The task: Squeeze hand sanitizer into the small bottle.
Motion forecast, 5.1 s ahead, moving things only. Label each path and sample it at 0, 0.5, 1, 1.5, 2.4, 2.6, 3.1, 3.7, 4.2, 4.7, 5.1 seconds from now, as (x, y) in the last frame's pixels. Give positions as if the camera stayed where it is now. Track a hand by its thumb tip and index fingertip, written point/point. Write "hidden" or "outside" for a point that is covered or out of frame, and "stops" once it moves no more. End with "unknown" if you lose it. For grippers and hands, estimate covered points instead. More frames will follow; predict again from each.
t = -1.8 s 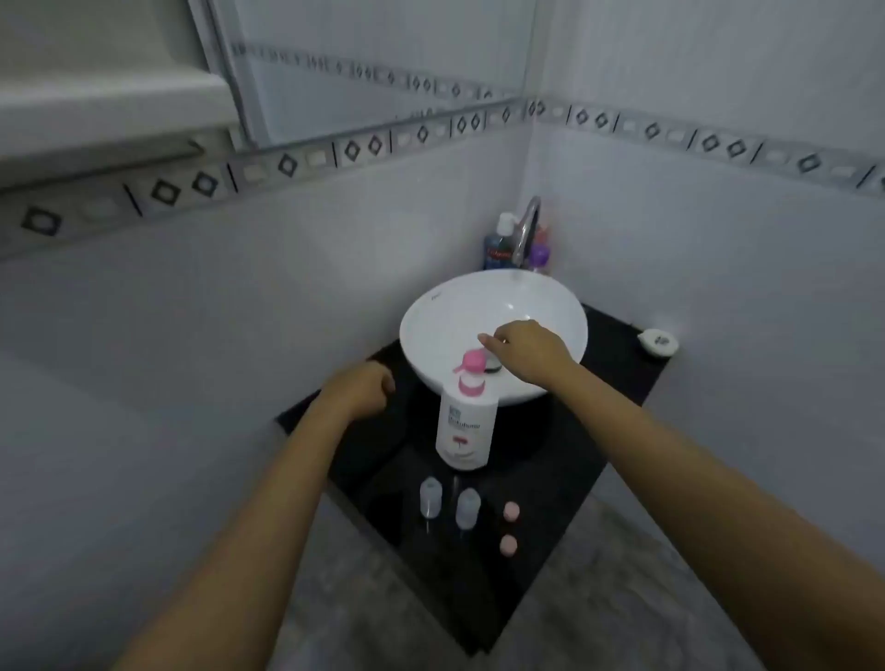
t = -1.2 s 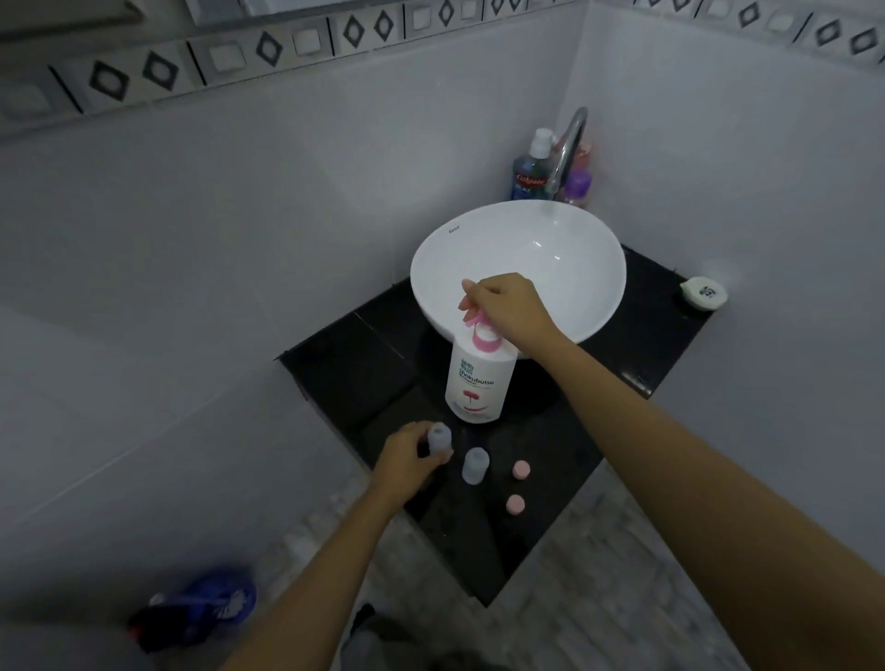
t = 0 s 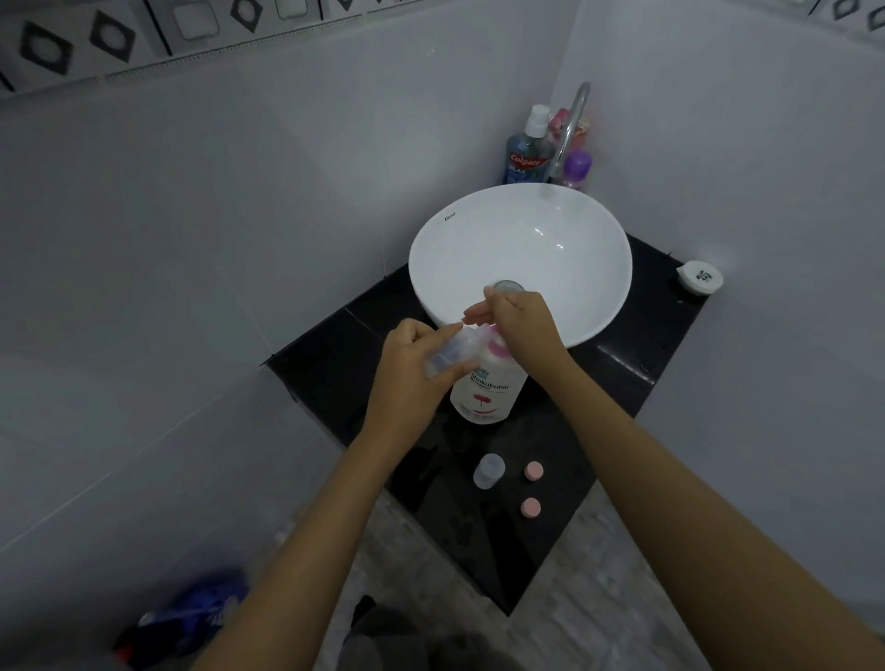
small clear plastic bottle: (452, 353) (450, 342) (449, 339) (449, 339) (450, 340) (451, 344) (451, 340) (449, 337) stops
left hand: (473, 359)/(455, 315) (472, 347)/(461, 302) (472, 345)/(460, 301) (470, 347)/(460, 302) (473, 349)/(465, 306) (473, 354)/(465, 310) (473, 350)/(467, 305) (471, 347)/(466, 305) (472, 345)/(466, 304) (473, 344)/(464, 305) (461, 343)/(455, 305)
right hand: (491, 289)/(467, 313) (496, 287)/(472, 305) (500, 283)/(474, 300) (496, 283)/(474, 303) (497, 285)/(474, 295) (491, 291)/(470, 305) (493, 290)/(471, 305) (498, 282)/(479, 294) (500, 284)/(477, 294) (497, 286)/(480, 285) (496, 290)/(477, 297)

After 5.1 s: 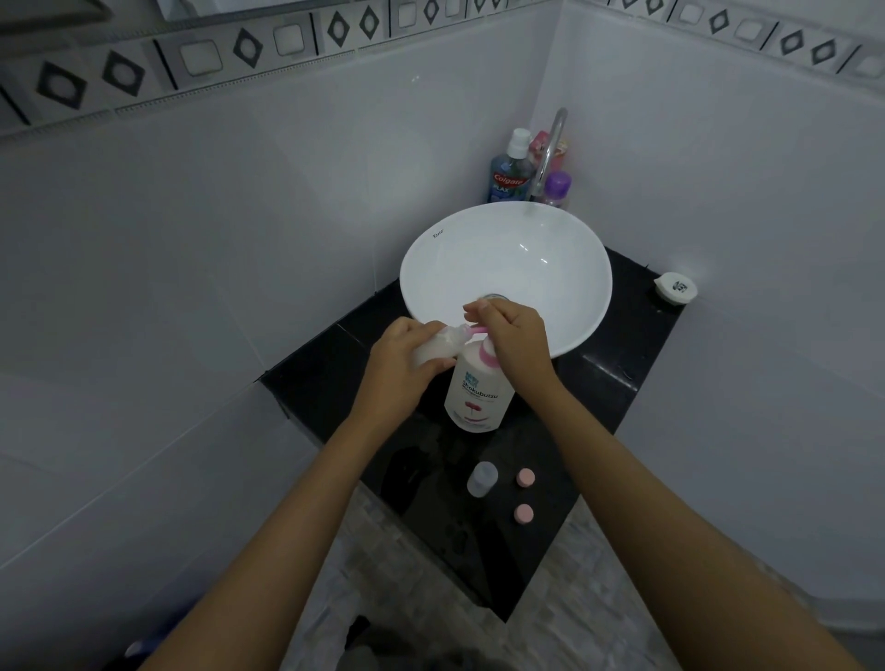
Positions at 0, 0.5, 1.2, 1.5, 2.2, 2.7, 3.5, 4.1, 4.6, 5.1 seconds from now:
small clear plastic bottle: (438, 344) (438, 436) hidden hidden (438, 462) stops
small clear plastic bottle: (481, 479) (481, 479) (483, 478) (486, 463) (442, 345) stops
left hand: (452, 354)/(446, 318) (448, 452)/(445, 420) (490, 496)/(486, 444) (494, 471)/(485, 451) (459, 350)/(447, 317) (463, 349)/(455, 313) (460, 355)/(452, 321) stops

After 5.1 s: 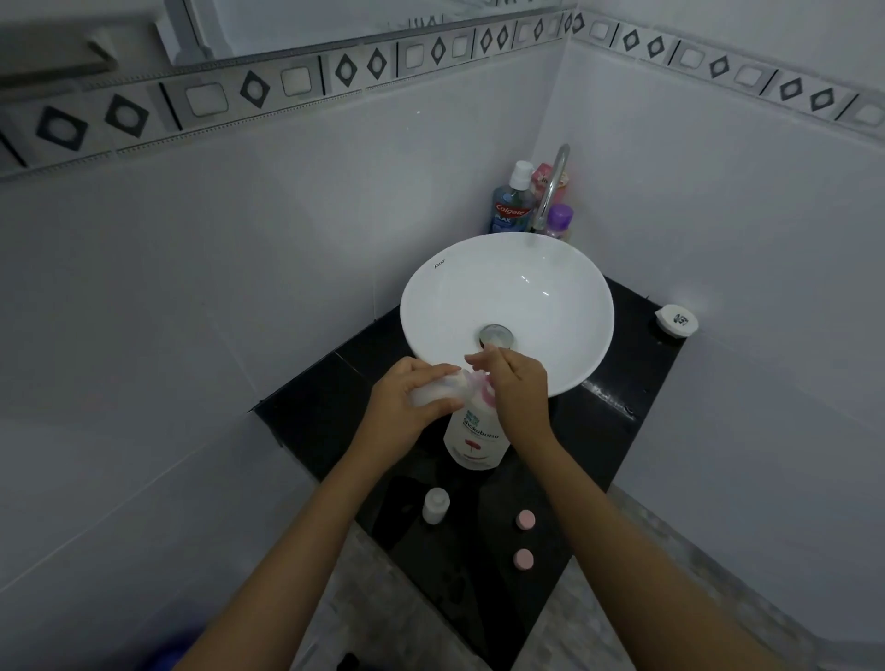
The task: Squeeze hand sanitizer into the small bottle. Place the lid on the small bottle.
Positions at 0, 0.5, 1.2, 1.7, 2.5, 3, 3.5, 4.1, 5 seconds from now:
small clear plastic bottle: (441, 387) (442, 387) (441, 386) (443, 386) (436, 383) (433, 396) (444, 503) (453, 504) (473, 490)
small pink cap: (526, 519) (526, 519) (526, 519) (526, 519) (526, 519) (526, 519) (526, 519) (529, 486) (532, 486)
left hand: (461, 397)/(459, 362) (463, 396)/(460, 363) (463, 394)/(460, 361) (462, 395)/(459, 361) (449, 392)/(450, 358) (442, 407)/(440, 372) (449, 522)/(454, 482) (458, 520)/(464, 482) (483, 497)/(491, 462)
right hand: (491, 347)/(467, 359) (492, 347)/(470, 360) (497, 342)/(469, 354) (499, 342)/(471, 355) (500, 335)/(476, 347) (524, 329)/(505, 340) (537, 481)/(551, 480) (528, 483)/(527, 478) (531, 492)/(518, 459)

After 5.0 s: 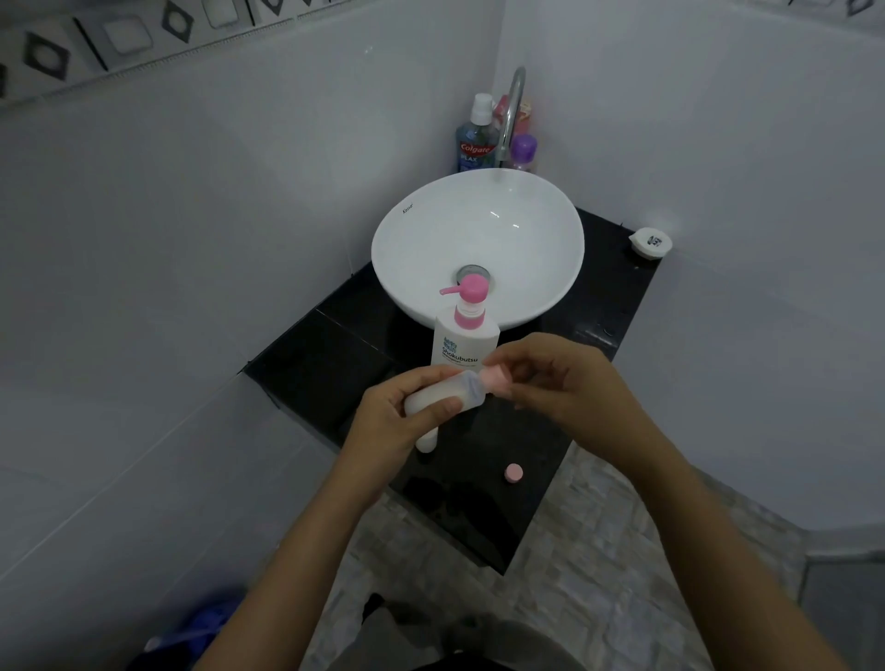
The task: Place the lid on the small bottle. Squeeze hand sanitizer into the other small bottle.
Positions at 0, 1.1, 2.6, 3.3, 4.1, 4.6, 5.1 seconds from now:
small clear plastic bottle: (445, 394) (464, 381) (455, 391) (456, 392) (452, 393) (450, 403) (461, 436)
small pink cap: (495, 378) (520, 366) (504, 377) (503, 380) (497, 376) (487, 385) (466, 425)
left hand: (455, 399)/(460, 369) (473, 386)/(477, 352) (469, 391)/(472, 363) (469, 393)/(472, 366) (468, 399)/(469, 372) (464, 413)/(462, 379) (392, 430)/(393, 412)
right hand: (497, 387)/(484, 360) (533, 319)/(523, 377) (506, 355)/(506, 368) (507, 363)/(503, 366) (499, 365)/(492, 374) (483, 382)/(483, 373) (470, 426)/(469, 417)

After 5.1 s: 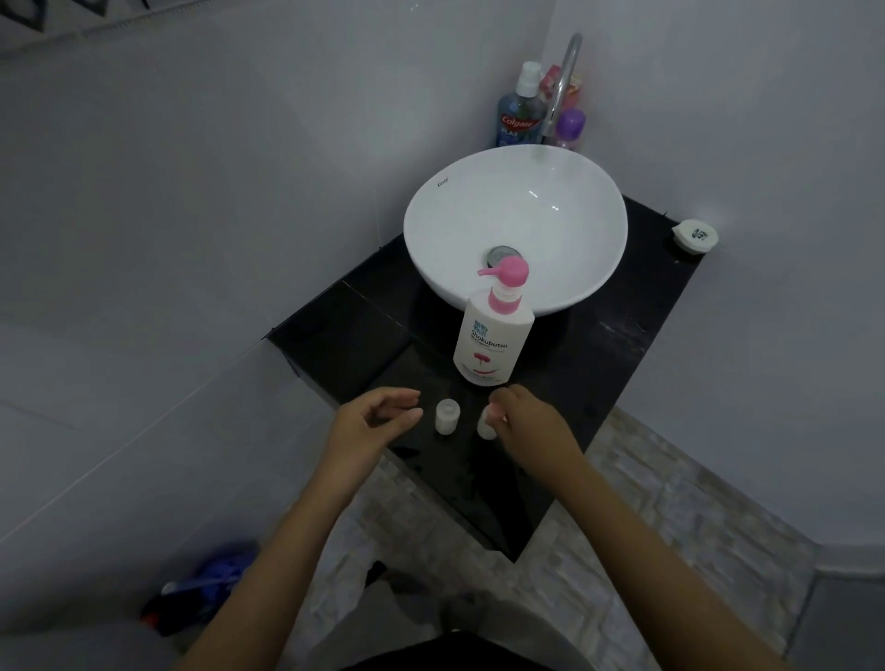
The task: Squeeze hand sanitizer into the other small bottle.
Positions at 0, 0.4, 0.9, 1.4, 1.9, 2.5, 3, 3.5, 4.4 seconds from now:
small clear plastic bottle: (447, 416) (447, 416) (448, 415) (435, 406) (436, 395) (465, 379) (472, 380) (466, 382) (456, 390)
small pink cap: (537, 464) (537, 464) (537, 464) (529, 460) (529, 440) (513, 358) (527, 362) (518, 366) (505, 377)
left hand: (417, 411)/(419, 393) (428, 422)/(426, 398) (450, 429)/(450, 404) (441, 419)/(439, 395) (441, 399)/(442, 375) (475, 381)/(487, 359) (481, 381)/(495, 357) (476, 381)/(488, 357) (464, 387)/(475, 364)
right hand: (495, 413)/(494, 404) (489, 414)/(493, 380) (534, 440)/(547, 416) (521, 460)/(535, 459) (528, 433)/(532, 434) (519, 357)/(509, 338) (525, 340)/(523, 363) (515, 358)/(511, 334) (504, 362)/(505, 366)

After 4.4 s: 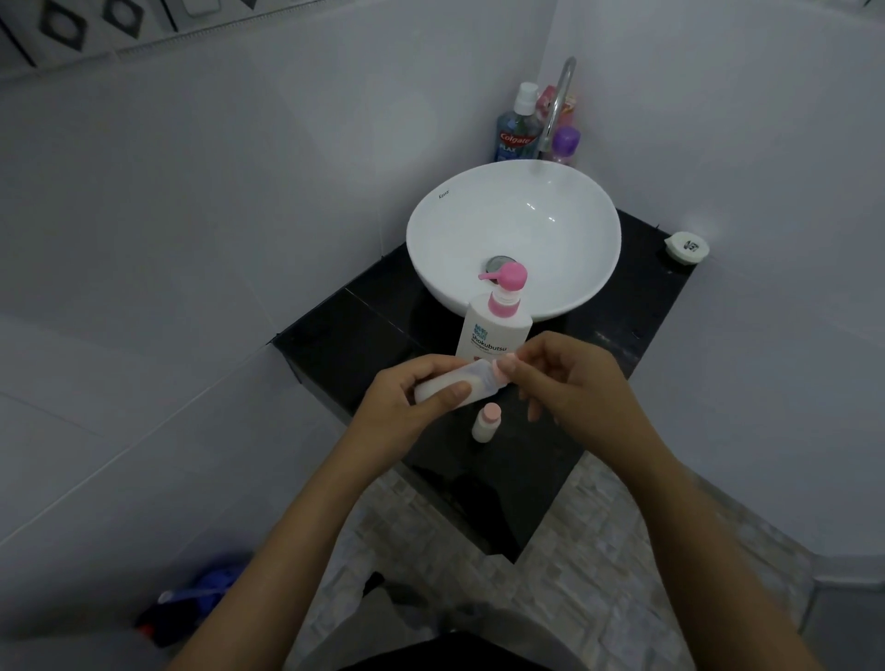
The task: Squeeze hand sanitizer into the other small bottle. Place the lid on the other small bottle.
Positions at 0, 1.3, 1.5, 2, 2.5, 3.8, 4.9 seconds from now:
small clear plastic bottle: (458, 385) (474, 382) (479, 386) (465, 393) (454, 398) (477, 387) (455, 404)
small pink cap: (505, 368) (524, 365) (525, 373) (510, 374) (500, 376) (518, 360) (471, 379)
left hand: (465, 383)/(475, 361) (483, 377)/(494, 358) (486, 381)/(497, 363) (474, 390)/(483, 369) (463, 396)/(472, 371) (482, 384)/(491, 362) (467, 415)/(465, 387)
right hand: (504, 358)/(504, 363) (519, 362)/(514, 352) (520, 356)/(519, 356) (509, 368)/(502, 372) (498, 373)/(488, 373) (519, 352)/(510, 353) (503, 371)/(506, 349)

